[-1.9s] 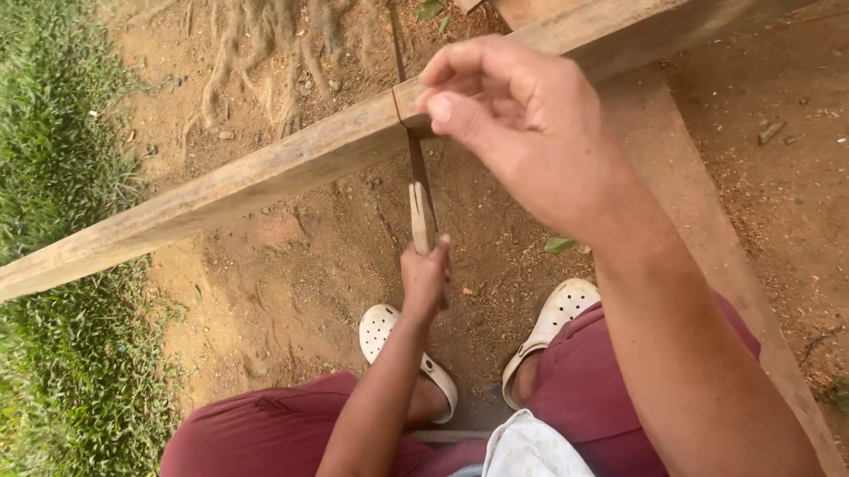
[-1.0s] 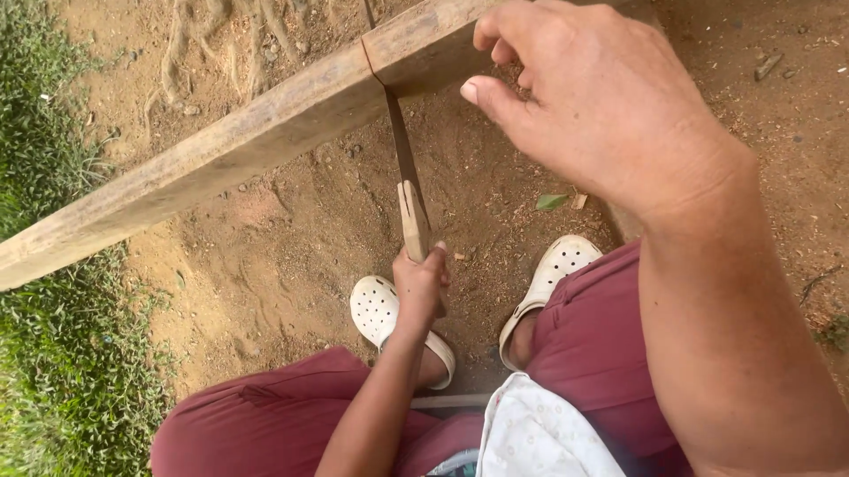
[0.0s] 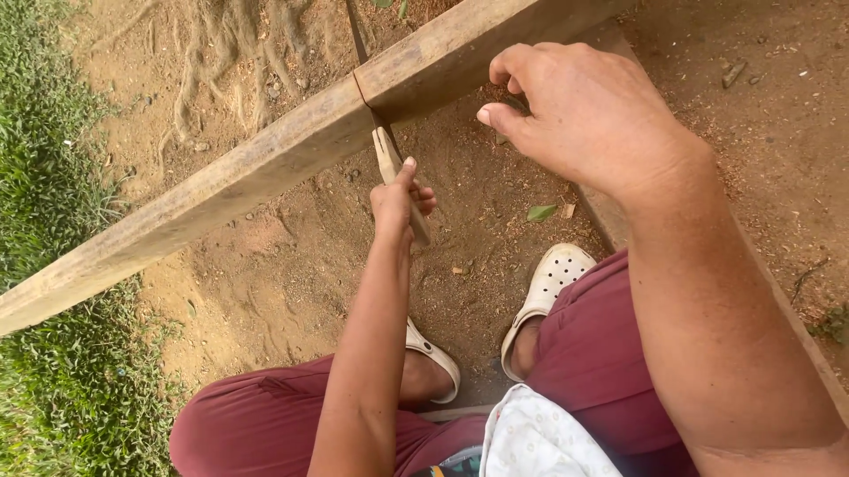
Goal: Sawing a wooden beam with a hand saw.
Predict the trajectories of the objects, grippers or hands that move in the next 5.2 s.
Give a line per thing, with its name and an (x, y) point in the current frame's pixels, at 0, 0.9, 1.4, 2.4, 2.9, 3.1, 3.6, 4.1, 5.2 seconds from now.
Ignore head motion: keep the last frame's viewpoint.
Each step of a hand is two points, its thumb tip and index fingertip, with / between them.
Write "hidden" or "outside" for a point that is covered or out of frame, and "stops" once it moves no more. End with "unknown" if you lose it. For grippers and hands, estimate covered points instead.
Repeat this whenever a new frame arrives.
hand saw with wooden handle: (383, 127) (395, 155) (373, 128) (405, 193) (368, 128) (394, 169) (392, 142) (406, 178) (412, 219)
left hand: (410, 162)/(416, 183) (430, 214)/(433, 223) (408, 177)/(411, 185) (441, 259)/(439, 267) (403, 184)/(405, 197) (434, 233)/(433, 245) (426, 198)/(426, 209) (435, 244)/(431, 253) (445, 291)/(444, 296)
right hand: (489, 114)/(504, 76) (497, 120)/(515, 81) (491, 127)/(510, 82) (493, 128)/(510, 88) (488, 125)/(509, 90) (492, 126)/(513, 86) (493, 134)/(511, 93) (494, 133)/(514, 89) (495, 143)/(513, 95)

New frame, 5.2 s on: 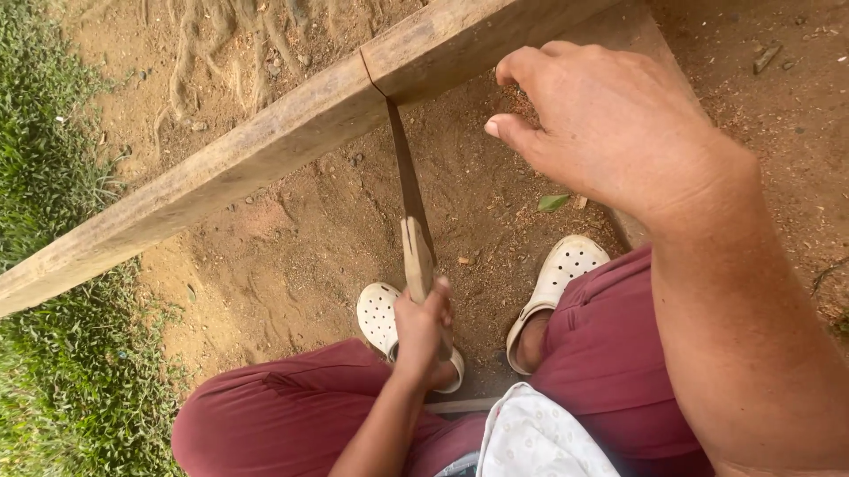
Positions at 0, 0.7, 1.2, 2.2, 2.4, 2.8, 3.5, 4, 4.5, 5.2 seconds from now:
hand saw with wooden handle: (413, 205) (410, 237) (367, 105) (376, 111) (409, 213) (367, 119) (392, 165) (392, 168) (361, 108) (389, 160)
left hand: (446, 281)/(446, 286) (448, 317)/(441, 326) (410, 155)/(412, 167) (412, 174)/(413, 183) (444, 291)/(440, 303) (407, 181)/(410, 186) (427, 231)/(426, 241) (430, 243)/(430, 250) (397, 163)/(399, 168) (428, 224)/(430, 230)

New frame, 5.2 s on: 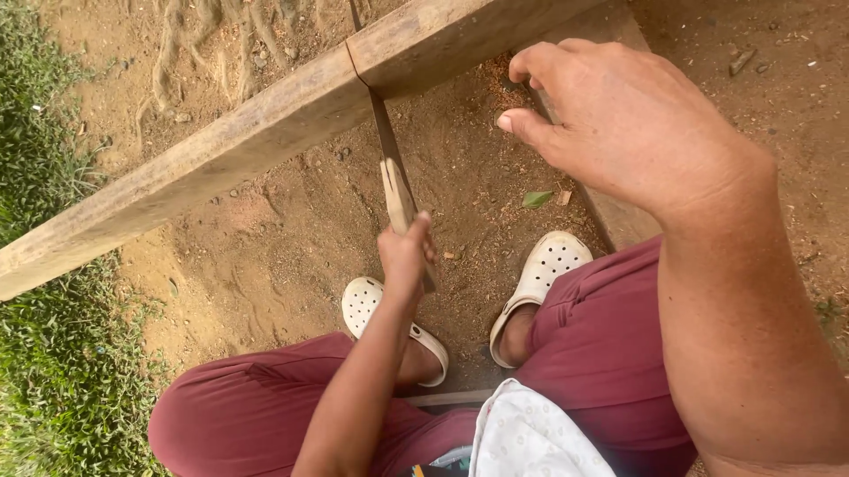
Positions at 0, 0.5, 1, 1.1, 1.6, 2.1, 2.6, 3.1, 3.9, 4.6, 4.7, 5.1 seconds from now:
hand saw with wooden handle: (391, 152) (408, 210) (373, 109) (377, 119) (394, 165) (413, 221) (375, 121) (394, 175) (385, 159) (413, 215) (414, 211) (391, 213)
left hand: (428, 217)/(430, 223) (443, 288)/(438, 301) (401, 163)/(402, 171) (411, 176)/(414, 182) (430, 232)/(429, 240) (449, 294)/(442, 305) (411, 183)/(414, 189) (432, 242)/(432, 251) (424, 223)/(425, 230) (459, 293)/(455, 307) (467, 286)/(461, 299) (441, 307)/(439, 304)
right hand: (507, 121)/(528, 70) (515, 125)/(532, 73) (514, 130)/(532, 78) (514, 132)/(535, 80) (504, 142)/(523, 83) (509, 143)/(530, 85) (511, 135)/(534, 77) (503, 142)/(525, 84) (501, 143)/(518, 87) (501, 152)/(516, 90) (503, 150)/(518, 88) (460, 214)/(483, 183)

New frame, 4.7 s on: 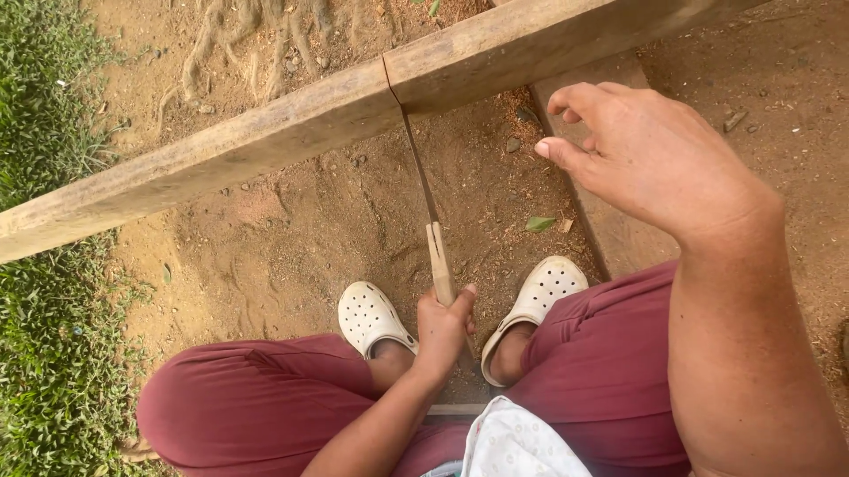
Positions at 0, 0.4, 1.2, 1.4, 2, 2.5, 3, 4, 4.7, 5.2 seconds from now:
hand saw with wooden handle: (431, 211) (412, 209) (435, 275) (420, 264) (453, 230) (416, 108) (467, 209) (460, 207) (437, 163) (403, 135)
left hand: (473, 287)/(465, 299) (448, 303)/(444, 301) (346, 294)/(359, 251) (271, 231)/(300, 201) (205, 187)/(212, 160) (173, 195)/(155, 174) (186, 198)/(167, 184) (158, 184)/(137, 182) (157, 167)/(153, 174) (156, 162)/(145, 167)
right hand: (548, 148)/(563, 100) (490, 208)/(510, 186) (444, 352)/(456, 344) (439, 352)/(452, 343) (475, 315)/(487, 315) (442, 163)/(454, 164) (494, 294)/(509, 303) (492, 287)/(509, 297) (471, 234)/(483, 232) (433, 182)/(449, 181)

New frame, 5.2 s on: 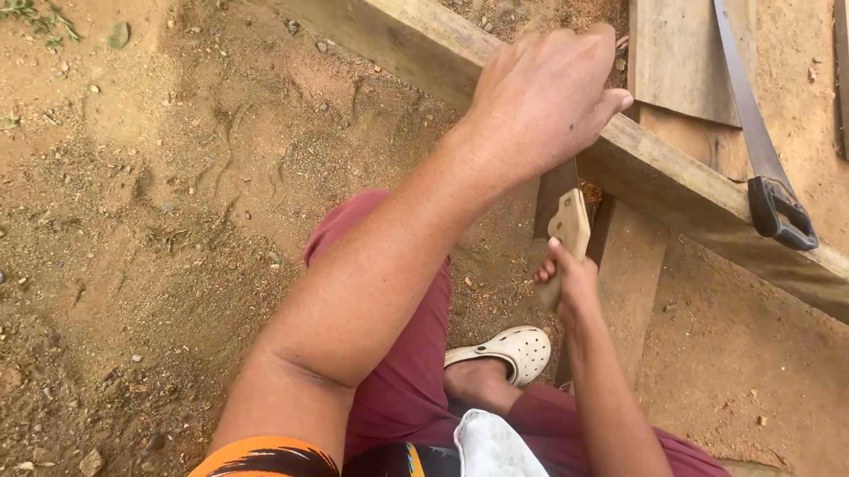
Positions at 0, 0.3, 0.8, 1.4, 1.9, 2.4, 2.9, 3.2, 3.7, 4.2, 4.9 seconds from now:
hand saw with wooden handle: (558, 193) (561, 197) (569, 191) (549, 261) (574, 182) (543, 263) (568, 206) (559, 237) (598, 181) (543, 267) (558, 274)
left hand: (625, 95)/(587, 68) (620, 100)/(583, 81) (631, 103)/(592, 68) (635, 83)/(605, 44) (641, 89)/(604, 60) (646, 95)/(608, 63) (647, 99)/(613, 77) (662, 110)/(621, 78) (653, 93)/(609, 70) (658, 102)/(620, 75) (652, 99)/(624, 61)
right hand: (552, 241)/(551, 247) (547, 254)/(545, 257) (559, 201)/(558, 211) (535, 337)/(533, 345) (561, 234)/(559, 237) (535, 337)/(533, 348) (557, 261)/(559, 272) (546, 294)/(544, 291) (576, 195)/(578, 203) (534, 343)/(532, 350) (549, 353)/(548, 365)

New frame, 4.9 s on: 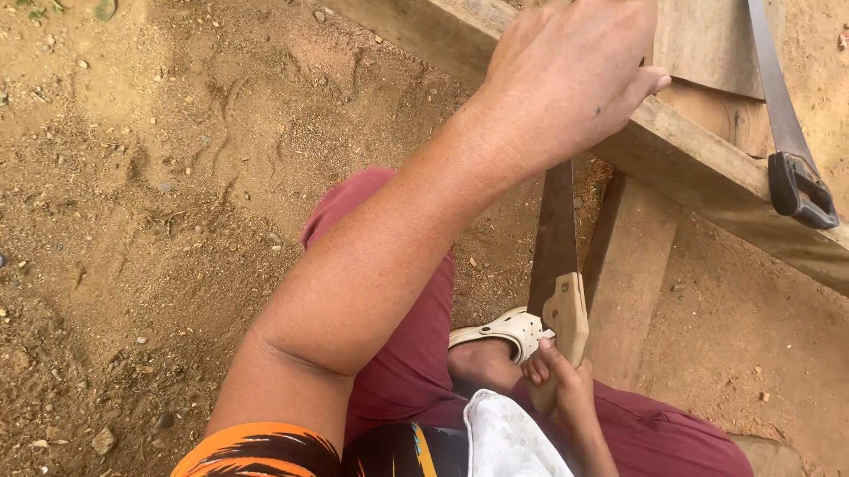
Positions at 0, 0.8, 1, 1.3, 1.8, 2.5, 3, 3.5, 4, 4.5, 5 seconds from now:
hand saw with wooden handle: (556, 260) (559, 217) (567, 201) (598, 153) (553, 260) (562, 235) (601, 151) (553, 253) (575, 176) (588, 159) (582, 166)
left hand: (662, 74)/(634, 32) (659, 61)/(628, 25) (655, 62)/(624, 11) (656, 51)/(617, 10) (653, 66)/(621, 28) (664, 65)/(625, 26) (660, 63)/(614, 30) (653, 71)/(620, 29) (658, 66)/(619, 36) (669, 58)/(631, 28) (648, 60)/(619, 18)
right hand: (546, 339)/(544, 350) (544, 290)/(543, 289) (557, 261)/(554, 262) (579, 174)/(582, 184) (543, 342)/(541, 346) (550, 306)/(550, 308) (577, 168)/(582, 177) (544, 336)/(541, 341) (573, 237)/(571, 243) (592, 191)/(591, 205) (589, 224)/(589, 234)

